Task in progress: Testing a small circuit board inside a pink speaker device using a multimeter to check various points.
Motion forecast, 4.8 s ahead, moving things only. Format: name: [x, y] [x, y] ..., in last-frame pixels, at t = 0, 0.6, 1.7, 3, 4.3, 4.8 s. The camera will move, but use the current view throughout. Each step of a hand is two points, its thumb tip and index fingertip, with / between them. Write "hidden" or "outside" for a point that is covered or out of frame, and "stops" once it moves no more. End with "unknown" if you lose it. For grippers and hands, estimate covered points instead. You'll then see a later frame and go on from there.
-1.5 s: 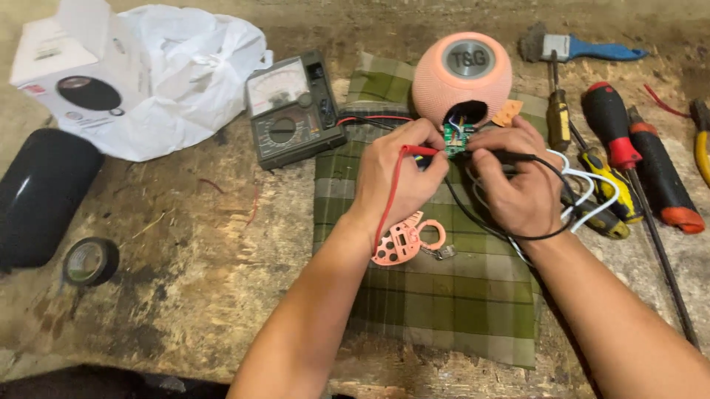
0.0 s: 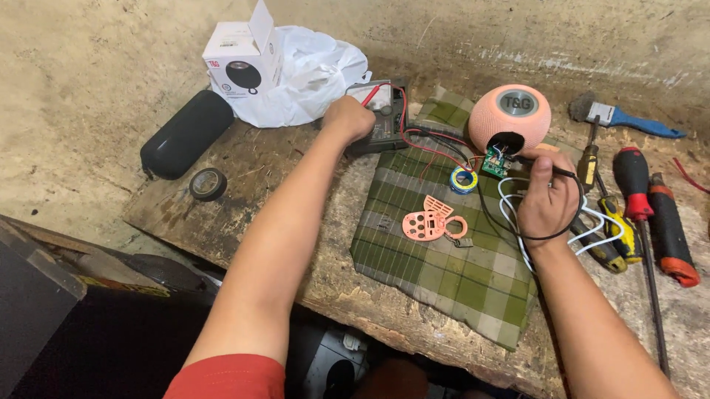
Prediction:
red multimeter probe: [371, 95] [450, 146] [451, 160] stops
black multimeter probe: [538, 164] [529, 179] [520, 179] stops
left hand: [361, 119]/[361, 125] [473, 140]/[473, 124] [474, 159]/[469, 161] stops
right hand: [549, 158]/[524, 157] [505, 169]/[505, 162] [496, 168]/[497, 166] stops

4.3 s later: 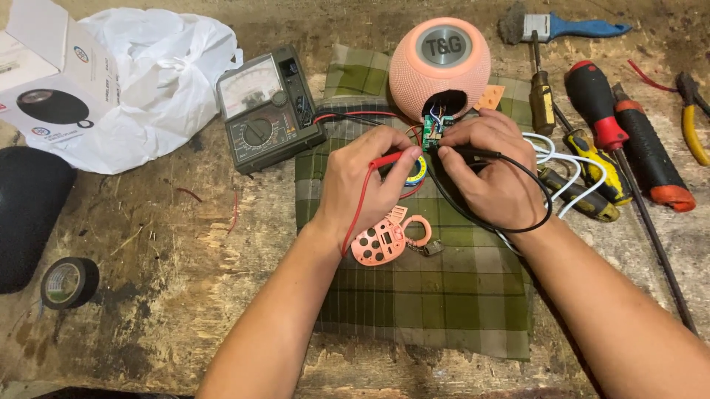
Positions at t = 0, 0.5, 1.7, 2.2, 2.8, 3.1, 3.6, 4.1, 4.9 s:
black multimeter probe: [474, 152] [474, 152] [479, 150] [478, 150] [477, 149] [477, 151] [478, 150] [477, 150] [488, 149]
right hand: [442, 147]/[442, 145] [441, 147]/[441, 145] [445, 145]/[446, 144] [445, 144]/[445, 144] [444, 146]/[445, 143] [444, 147]/[444, 146] [443, 146]/[445, 145] [443, 146]/[445, 145] [456, 140]/[455, 142]

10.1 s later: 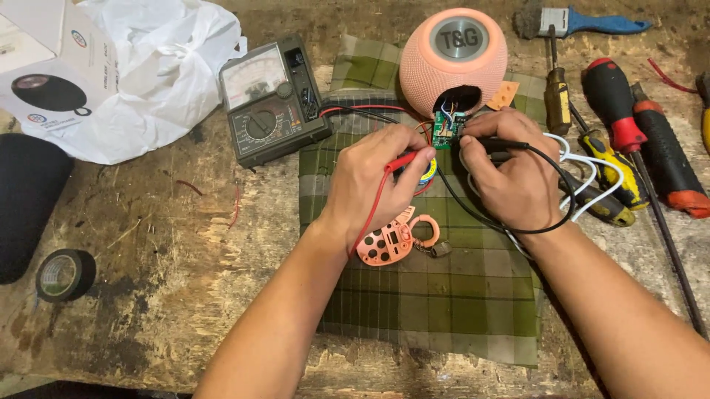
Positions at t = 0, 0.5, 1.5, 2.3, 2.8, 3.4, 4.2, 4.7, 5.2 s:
red multimeter probe: [402, 162] [405, 160] [420, 165] stops
left hand: [428, 150]/[422, 154] [428, 152]/[422, 155] [446, 158]/[444, 152] stops

